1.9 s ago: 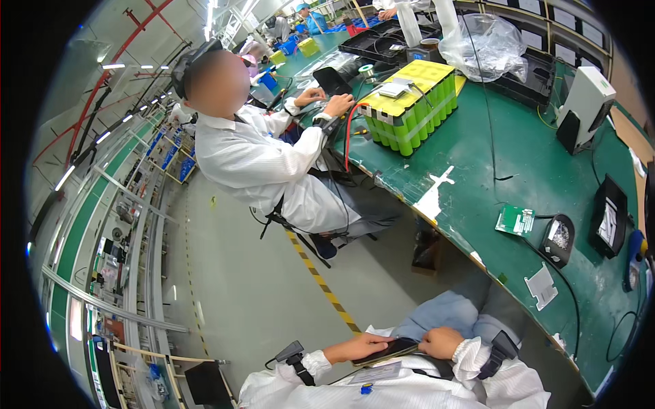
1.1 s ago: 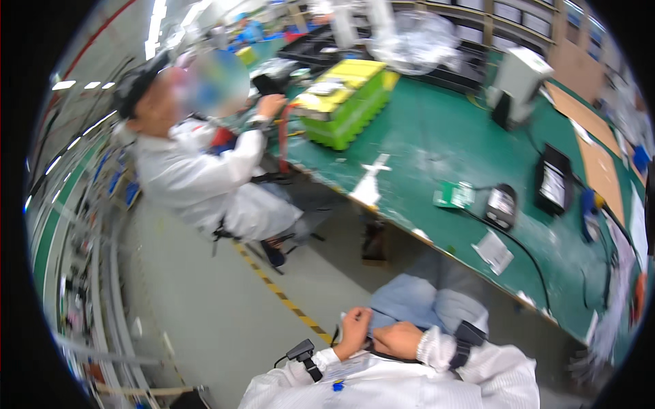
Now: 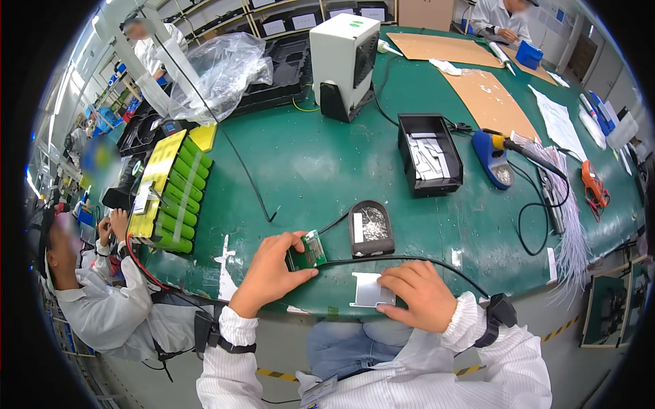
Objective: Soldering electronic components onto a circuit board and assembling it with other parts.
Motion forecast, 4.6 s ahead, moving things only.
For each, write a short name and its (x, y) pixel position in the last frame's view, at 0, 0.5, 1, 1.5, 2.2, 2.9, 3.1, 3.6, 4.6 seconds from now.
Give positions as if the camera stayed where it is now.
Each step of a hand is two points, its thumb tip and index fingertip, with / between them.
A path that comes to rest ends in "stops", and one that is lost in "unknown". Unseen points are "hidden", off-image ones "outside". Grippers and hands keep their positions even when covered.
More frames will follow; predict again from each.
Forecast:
green circuit board with two black wires: (306, 252) (306, 275) (312, 283) (301, 278) (294, 290) (296, 290) (274, 289) (270, 294) (296, 313)
left hand: (310, 275)/(297, 250) (302, 280)/(304, 269) (301, 293)/(314, 281) (322, 297)/(293, 267) (326, 306)/(274, 262) (295, 299)/(296, 260) (260, 290)/(288, 257) (248, 295)/(291, 257) (300, 327)/(298, 271)
right hand: (388, 306)/(384, 281) (331, 271)/(324, 252) (330, 281)/(323, 266) (328, 281)/(321, 266) (328, 284)/(325, 271) (335, 282)/(323, 265) (343, 271)/(330, 252) (347, 348)/(323, 337) (329, 311)/(312, 292)

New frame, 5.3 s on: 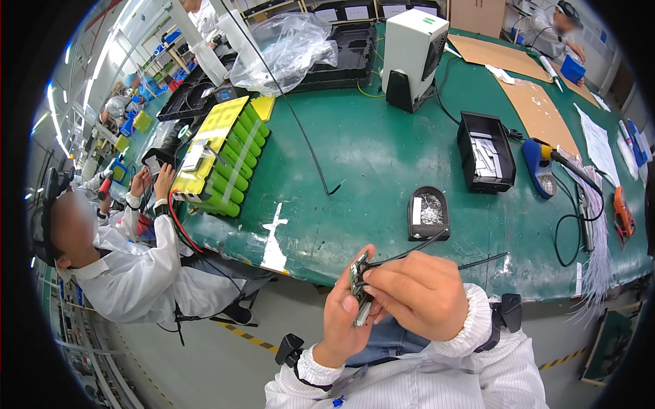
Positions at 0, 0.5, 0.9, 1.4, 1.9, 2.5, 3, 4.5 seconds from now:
green circuit board with two black wires: (360, 288) (365, 284) (363, 287) (369, 300) (366, 310) (371, 286) (337, 280) (342, 274)
left hand: (346, 299)/(366, 251) (369, 303)/(339, 245) (376, 299)/(352, 261) (369, 312)/(330, 261) (379, 317)/(373, 279) (383, 303)/(378, 245) (348, 297)/(347, 230) (348, 271)/(354, 252)
right hand: (380, 291)/(373, 273) (391, 280)/(387, 264) (393, 270)/(402, 252) (395, 312)/(396, 298) (392, 313)/(391, 303) (390, 297)/(389, 285) (389, 239)/(389, 218) (411, 328)/(406, 307)

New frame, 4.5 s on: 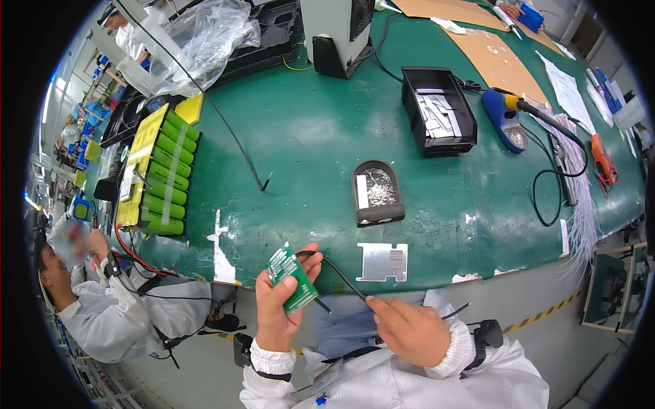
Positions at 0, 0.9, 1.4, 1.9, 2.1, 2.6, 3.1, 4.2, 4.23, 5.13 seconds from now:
green circuit board with two black wires: (292, 278) (312, 297) (303, 290) (318, 278) (321, 277) (317, 281) (323, 281) (344, 307) (345, 309) (352, 317)
soldering iron with dark handle: (537, 113) (537, 113) (537, 113) (550, 111) (548, 113) (433, 253) (392, 273) (392, 261) (392, 261) (371, 274)
left hand: (293, 278)/(301, 250) (327, 302)/(323, 277) (313, 286)/(306, 252) (326, 274)/(320, 244) (333, 277)/(329, 246) (329, 281)/(329, 249) (337, 283)/(338, 249) (329, 318)/(346, 262) (326, 320)/(345, 263) (336, 329)/(361, 280)
right hand: (382, 322)/(371, 302) (340, 312)/(344, 305) (373, 281)/(374, 271) (539, 101)/(535, 102) (555, 107)/(553, 109) (464, 271)/(457, 239) (426, 293)/(423, 267) (370, 304)/(378, 294) (371, 305)/(378, 294) (367, 310)/(357, 302)

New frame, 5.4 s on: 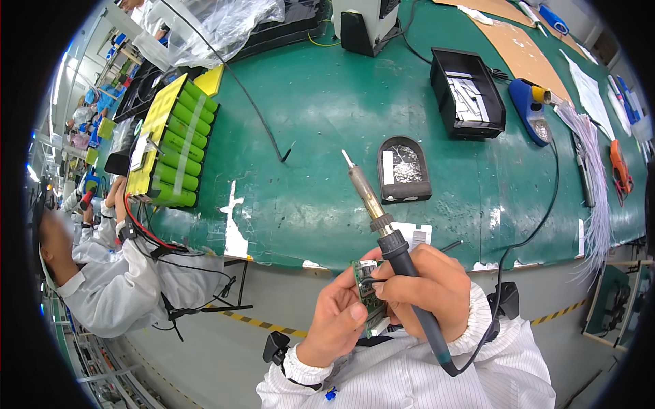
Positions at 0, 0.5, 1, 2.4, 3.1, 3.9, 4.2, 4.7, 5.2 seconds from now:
green circuit board with two black wires: (370, 296) (371, 291) (305, 262) (304, 248) (331, 261) (349, 262) (357, 268) (351, 269) (363, 268)
notched silver metal plate: (412, 236) (412, 236) (412, 236) (412, 236) (393, 232) (413, 241) (439, 245) (427, 227) (435, 246)
soldering iron with dark handle: (396, 252) (400, 254) (456, 240) (562, 110) stops
left hand: (360, 307)/(374, 253) (365, 305)/(372, 248) (277, 267)/(322, 224) (275, 258)/(305, 215) (311, 262)/(344, 231) (324, 262)/(365, 234) (332, 265)/(372, 239) (327, 266)/(366, 240) (330, 258)/(372, 237)
right hand: (386, 290)/(381, 284) (382, 291)/(382, 284) (433, 287)/(443, 272) (433, 261)/(423, 248) (414, 254)/(417, 216) (432, 259)/(440, 224) (457, 221)/(461, 217) (454, 231)/(457, 200) (450, 269)/(447, 236)

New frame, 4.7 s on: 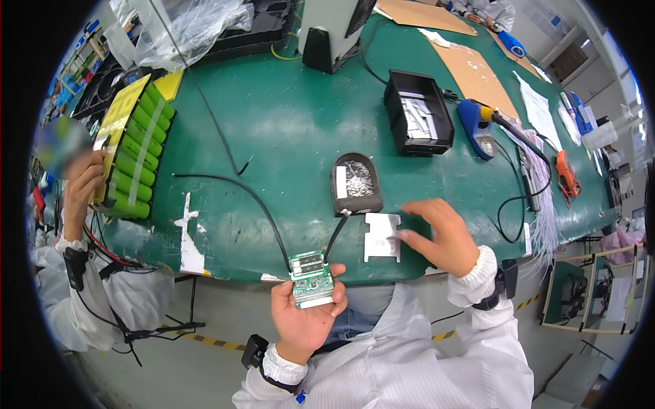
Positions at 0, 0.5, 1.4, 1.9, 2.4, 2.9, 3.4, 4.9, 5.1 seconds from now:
green circuit board with two black wires: (311, 279) (322, 277) (328, 274) (326, 280) (326, 280) (328, 282) (330, 289) (323, 290) (322, 289)
notched silver metal plate: (382, 236) (391, 252) (330, 272) (326, 277) (324, 278) (333, 279) (334, 287) (327, 289) (326, 288)
left hand: (288, 276)/(324, 250) (290, 269)/(329, 247) (298, 269)/(337, 251) (302, 271)/(340, 257) (301, 271)/(339, 257) (303, 274)/(345, 256) (308, 296)/(343, 253) (299, 283)/(330, 251) (299, 281)/(331, 253)
right hand: (407, 239)/(409, 210) (406, 273)/(402, 243) (359, 287)/(346, 260) (355, 293)/(337, 269) (355, 289)/(336, 268) (360, 289)/(335, 263) (352, 310)/(324, 250) (342, 310)/(321, 257) (348, 308)/(323, 257)

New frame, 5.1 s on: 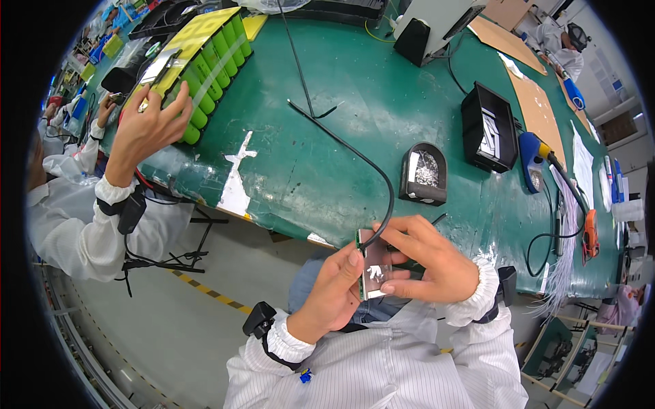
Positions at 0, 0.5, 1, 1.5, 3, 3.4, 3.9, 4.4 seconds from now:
notched silver metal plate: (376, 263) (373, 262) (374, 258) (375, 255) (363, 248) (366, 251) stops
left hand: (353, 249)/(382, 231) (351, 248)/(381, 235) (346, 241)/(382, 233) (356, 237)/(383, 227) (336, 223)/(386, 230) (334, 225)/(387, 232) (333, 227)/(392, 229) (324, 228)/(391, 230)
right hand: (387, 290)/(381, 232) (388, 286)/(381, 231) (387, 281)/(385, 228) (385, 278)/(388, 232) (393, 283)/(400, 273) (395, 285)/(399, 278) (402, 283)/(404, 279) (400, 285)/(403, 281)

